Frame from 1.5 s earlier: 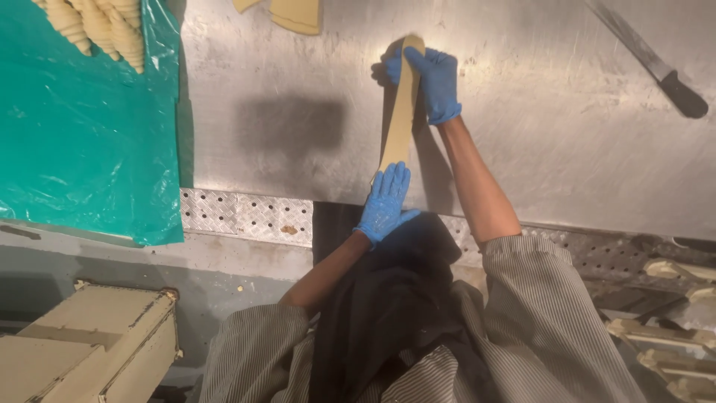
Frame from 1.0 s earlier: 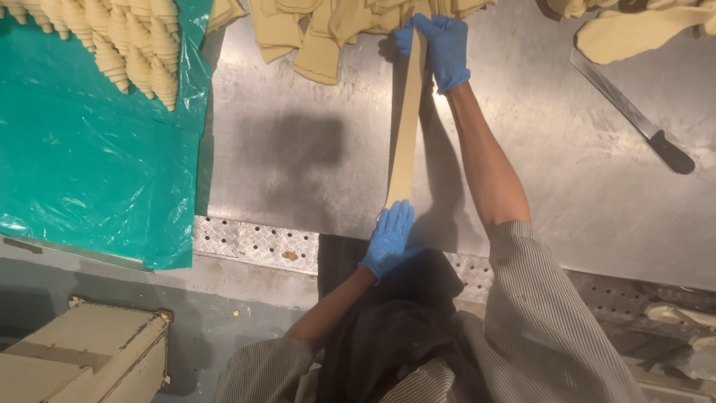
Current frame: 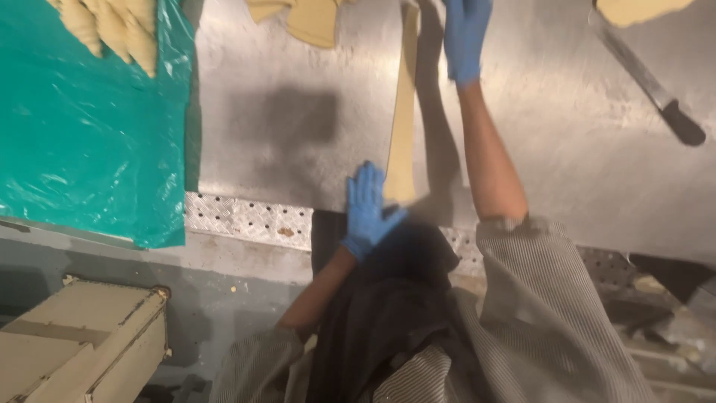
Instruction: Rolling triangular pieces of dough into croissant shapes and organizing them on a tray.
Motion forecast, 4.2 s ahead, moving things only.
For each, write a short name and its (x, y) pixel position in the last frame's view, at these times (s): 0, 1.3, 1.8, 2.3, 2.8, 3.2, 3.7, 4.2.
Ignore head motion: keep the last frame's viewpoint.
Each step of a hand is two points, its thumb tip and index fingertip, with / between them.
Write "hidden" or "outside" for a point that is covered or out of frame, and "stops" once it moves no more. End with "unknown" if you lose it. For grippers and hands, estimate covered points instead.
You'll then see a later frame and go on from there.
dough triangle rolled into a croissant: (402, 123) (395, 126) (391, 118) (392, 125) (391, 132) stops
left hand: (407, 215)/(384, 173) (389, 228)/(389, 189) (388, 220)/(390, 176) (392, 220)/(389, 178) (382, 183)/(386, 172) (383, 187)/(388, 171) (382, 178)/(387, 165) (383, 173)/(388, 156)
right hand: (452, 19)/(442, 13) (386, 220)/(392, 191) (381, 208)/(392, 176) (384, 210)/(391, 180) (395, 184)/(394, 174) (394, 187)/(395, 177) (394, 178)/(398, 167) (393, 172)/(396, 159)

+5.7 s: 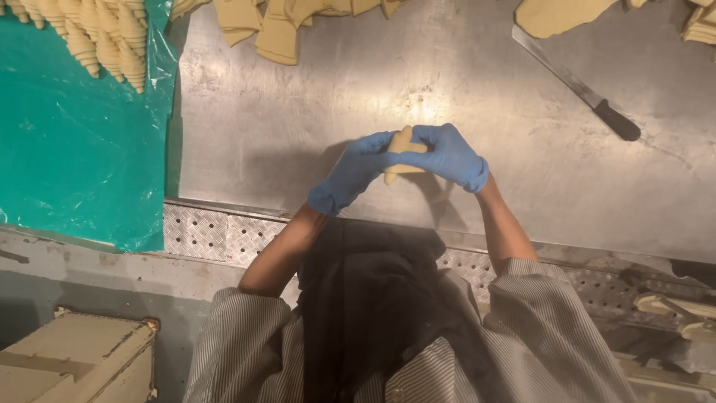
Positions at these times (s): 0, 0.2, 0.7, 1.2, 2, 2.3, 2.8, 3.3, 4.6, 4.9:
dough triangle rolled into a croissant: (402, 151) (412, 158) (429, 157) (438, 164) (440, 161) (444, 160) (448, 159) (444, 157) (436, 158) (435, 156)
left hand: (396, 156)/(404, 140) (400, 160)/(413, 147) (421, 170)/(430, 151) (427, 170)/(439, 154) (439, 173)/(450, 153) (441, 174)/(449, 159) (445, 171)/(456, 161) (441, 170)/(453, 148) (436, 170)/(445, 146) (394, 193)/(440, 156)
right hand: (399, 159)/(408, 152) (418, 165)/(425, 161) (434, 172)/(450, 169) (446, 174)/(463, 170) (447, 174)/(462, 169) (448, 173)/(463, 167) (452, 172)/(467, 168) (457, 172)/(472, 167) (451, 167)/(464, 166) (447, 162)/(457, 161)

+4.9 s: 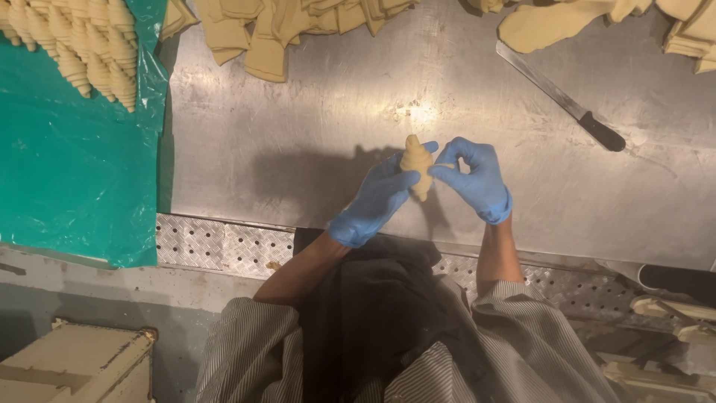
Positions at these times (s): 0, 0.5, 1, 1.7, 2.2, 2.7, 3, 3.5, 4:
dough triangle rolled into a croissant: (417, 166) (357, 146) (90, 89) (86, 89) (88, 62) (93, 83) stops
left hand: (376, 203)/(420, 166) (340, 155)/(359, 133) (106, 96)/(95, 87) (79, 89)/(75, 74) (84, 71)/(65, 52) (101, 75)/(68, 51) (216, 129)/(200, 102) (394, 192)/(389, 152) (411, 108)/(404, 80)
right hand: (432, 170)/(442, 170) (368, 140)/(371, 127) (250, 111)/(245, 96) (101, 93)/(61, 68) (98, 86)/(70, 62) (331, 50)/(337, 39) (463, 1)/(460, 6) outside outside

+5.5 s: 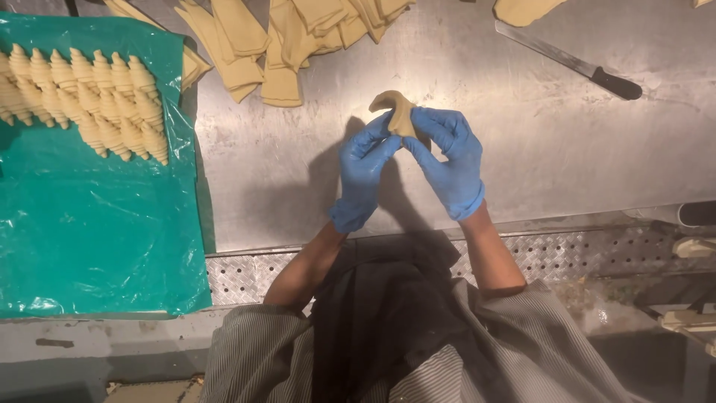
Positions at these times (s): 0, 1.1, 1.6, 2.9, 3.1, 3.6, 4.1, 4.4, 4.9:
dough triangle rolled into a croissant: (397, 115) (391, 115) (382, 124) (380, 128) (372, 125) (349, 141) (305, 186) (313, 186) (397, 169)
flat dough piece: (402, 115) (396, 114) (393, 118) (409, 108) (412, 94) (400, 75) hidden hidden hidden
left hand: (395, 140)/(396, 117) (386, 129)/(389, 120) (372, 134)/(376, 124) (366, 134)/(371, 127) (358, 141)/(361, 133) (324, 147)/(332, 139) (290, 201)/(293, 195) (321, 201)/(310, 191) (393, 183)/(391, 176)
right hand: (404, 141)/(412, 115) (400, 119)/(402, 105) (401, 113)/(399, 111) (427, 101)/(415, 102) (442, 78)/(426, 80) (407, 48)/(404, 46) unknown

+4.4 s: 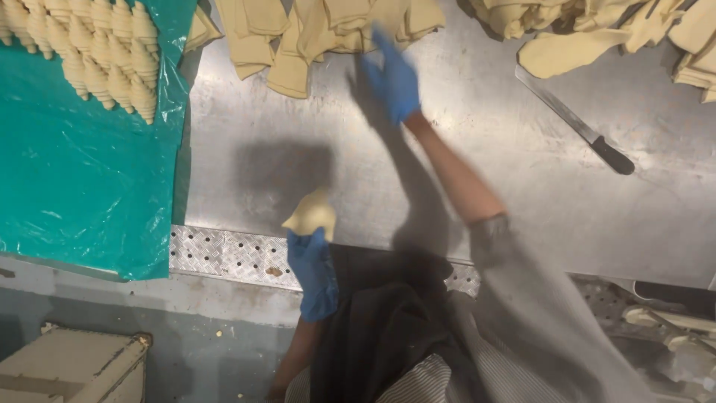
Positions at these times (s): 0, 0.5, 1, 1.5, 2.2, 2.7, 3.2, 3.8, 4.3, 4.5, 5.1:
dough triangle rolled into a croissant: (312, 215) (396, 207) (390, 206) (391, 199) (395, 164) (395, 154) (391, 182) stops
left hand: (318, 231)/(307, 218) (391, 224)/(390, 215) (379, 263)/(378, 250) (413, 263)/(399, 225) (411, 255)/(401, 220) (416, 253)/(401, 217) (395, 253)/(368, 219) (388, 261)/(371, 225) (388, 272)/(383, 236) (389, 267)/(383, 234) (381, 259)/(384, 228)
right hand: (368, 56)/(377, 36) (420, 176)/(394, 171) (388, 193)/(380, 188) (388, 181)/(380, 179) (395, 81)/(386, 85) unknown

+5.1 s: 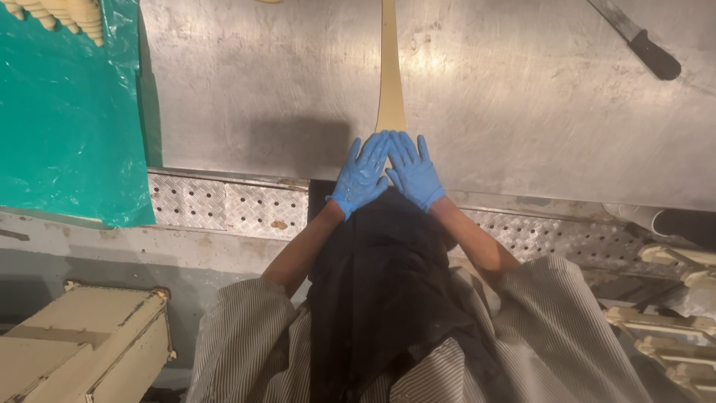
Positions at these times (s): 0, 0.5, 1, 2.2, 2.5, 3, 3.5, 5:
dough triangle rolled into a croissant: (390, 87) (391, 83) (390, 97) (386, 92) (384, 90) (389, 79) (432, 82) (507, 121)
left hand: (385, 179)/(388, 141) (388, 164)/(391, 126) (387, 140)/(389, 124) (384, 127)/(388, 109) (384, 122)/(387, 102) (391, 102)/(403, 70) (427, 77)/(434, 58) (500, 145)/(512, 109)
right hand: (387, 173)/(390, 142) (390, 157)/(394, 126) (395, 142)/(395, 130) (388, 130)/(392, 111) (388, 125)/(390, 105) (391, 108)/(399, 77) (444, 98)/(449, 88) (515, 152)/(534, 143)

